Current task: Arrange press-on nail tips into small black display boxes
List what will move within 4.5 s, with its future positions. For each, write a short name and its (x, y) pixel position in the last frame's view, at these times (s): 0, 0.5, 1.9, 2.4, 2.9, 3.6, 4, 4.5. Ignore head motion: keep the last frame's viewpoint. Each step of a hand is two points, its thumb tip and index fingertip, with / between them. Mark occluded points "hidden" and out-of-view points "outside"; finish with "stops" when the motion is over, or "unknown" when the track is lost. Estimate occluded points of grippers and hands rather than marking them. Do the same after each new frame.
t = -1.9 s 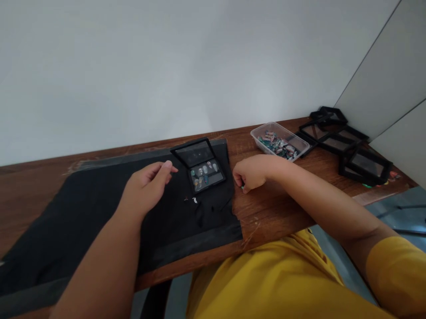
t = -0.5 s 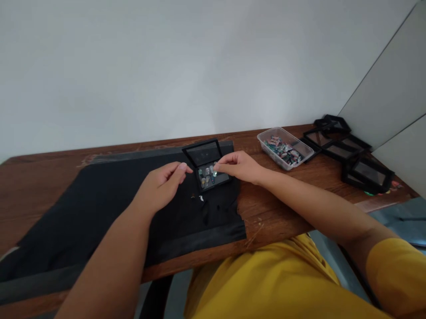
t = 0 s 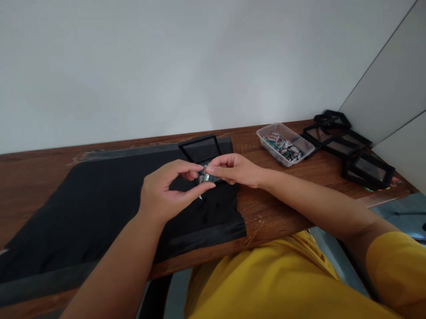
glossy silver-teal nail tip: (206, 173) (205, 171) (215, 170) (217, 171) (212, 172) (218, 175) stops
left hand: (210, 178)/(202, 168) (204, 169)/(204, 172) (215, 171)/(214, 170) (221, 174)/(217, 173) (210, 170)/(205, 172) (189, 157)/(186, 167) (189, 159)/(186, 168) (194, 161)/(191, 169)
right hand: (192, 171)/(209, 175) (192, 175)/(207, 176) (213, 152)/(213, 145) (213, 154)/(214, 154) (213, 155)/(212, 160) (209, 164)/(209, 166) (212, 158)/(211, 158) (209, 162)/(210, 161)

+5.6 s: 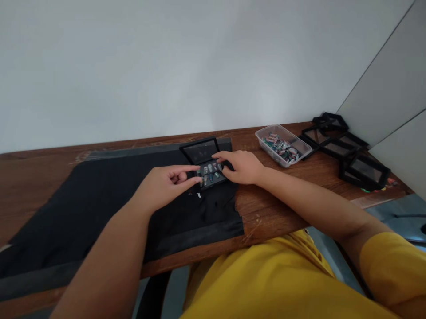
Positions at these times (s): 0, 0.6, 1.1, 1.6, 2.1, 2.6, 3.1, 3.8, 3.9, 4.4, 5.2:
dark patterned nail tip: hidden hidden hidden hidden hidden hidden hidden hidden (276, 138) (263, 130) (222, 167)
left hand: (198, 177)/(199, 172) (196, 172)/(198, 173) (197, 173)/(199, 174) (200, 174)/(199, 176) (199, 174)/(200, 176) (198, 173)/(198, 170) (194, 170)/(190, 170) (194, 171)/(192, 170) stops
right hand: (225, 167)/(210, 155) (224, 169)/(210, 154) (223, 168)/(211, 157) (217, 166)/(211, 159) (216, 167)/(214, 166) (270, 135)/(266, 140) (278, 150)/(283, 151) (277, 146)/(279, 146) (275, 139)/(278, 140) (264, 128)/(263, 129) (225, 167)/(216, 167)

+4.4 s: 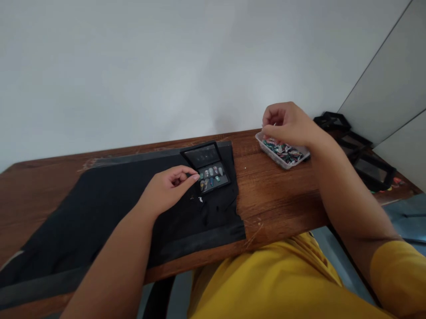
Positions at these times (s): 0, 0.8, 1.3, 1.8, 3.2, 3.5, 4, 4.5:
dark patterned nail tip: (264, 132) (224, 169) (222, 174) (221, 173) (222, 172) (221, 175) hidden hidden
right hand: (265, 130)/(263, 131) (227, 170)/(218, 170) (230, 173)/(219, 179) (229, 172)/(219, 176) (226, 172)/(216, 168) (221, 177)/(216, 171) (221, 179)/(217, 178) (222, 180)/(219, 180)

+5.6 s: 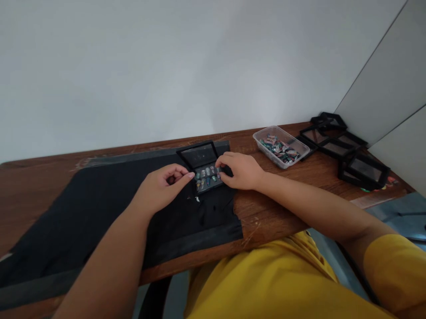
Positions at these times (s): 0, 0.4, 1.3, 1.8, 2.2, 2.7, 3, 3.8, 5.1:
small black hinged display box: (204, 168) (203, 169) (205, 172) (207, 175) (207, 179) (206, 178) (206, 178) (201, 178) (189, 158)
left hand: (192, 173)/(187, 177) (184, 164)/(172, 147) (192, 166)/(190, 164) (193, 170)/(193, 166) (191, 174)/(197, 166) (198, 182)/(193, 164) (200, 187)/(194, 165) (202, 194)/(191, 167) (199, 170)/(174, 147)
right hand: (221, 173)/(215, 169) (220, 173)/(217, 173) (210, 164)/(215, 160) (215, 157)/(215, 148) (212, 166)/(215, 170) (213, 186)/(222, 183) (213, 187)/(224, 183) (212, 183)/(218, 181) (230, 177)/(216, 164)

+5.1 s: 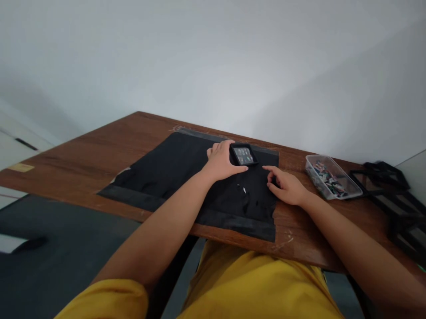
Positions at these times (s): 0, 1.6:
small black hinged display box: (243, 155) (206, 139)
left hand: (246, 168)/(235, 143) (216, 145)/(190, 131)
right hand: (268, 185)/(261, 169) (260, 186)/(254, 176)

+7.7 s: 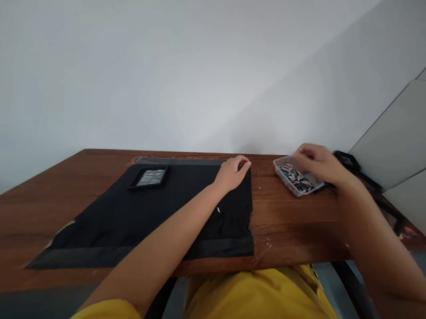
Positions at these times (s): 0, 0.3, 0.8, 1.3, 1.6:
left hand: (249, 161)/(249, 164) (248, 170)/(248, 168) (237, 170)/(235, 167) (237, 173)/(235, 172) (240, 174)/(236, 171)
right hand: (288, 157)/(290, 159) (285, 167)/(282, 166) (316, 153)/(315, 149) (330, 190)/(334, 176) (333, 191)/(336, 172)

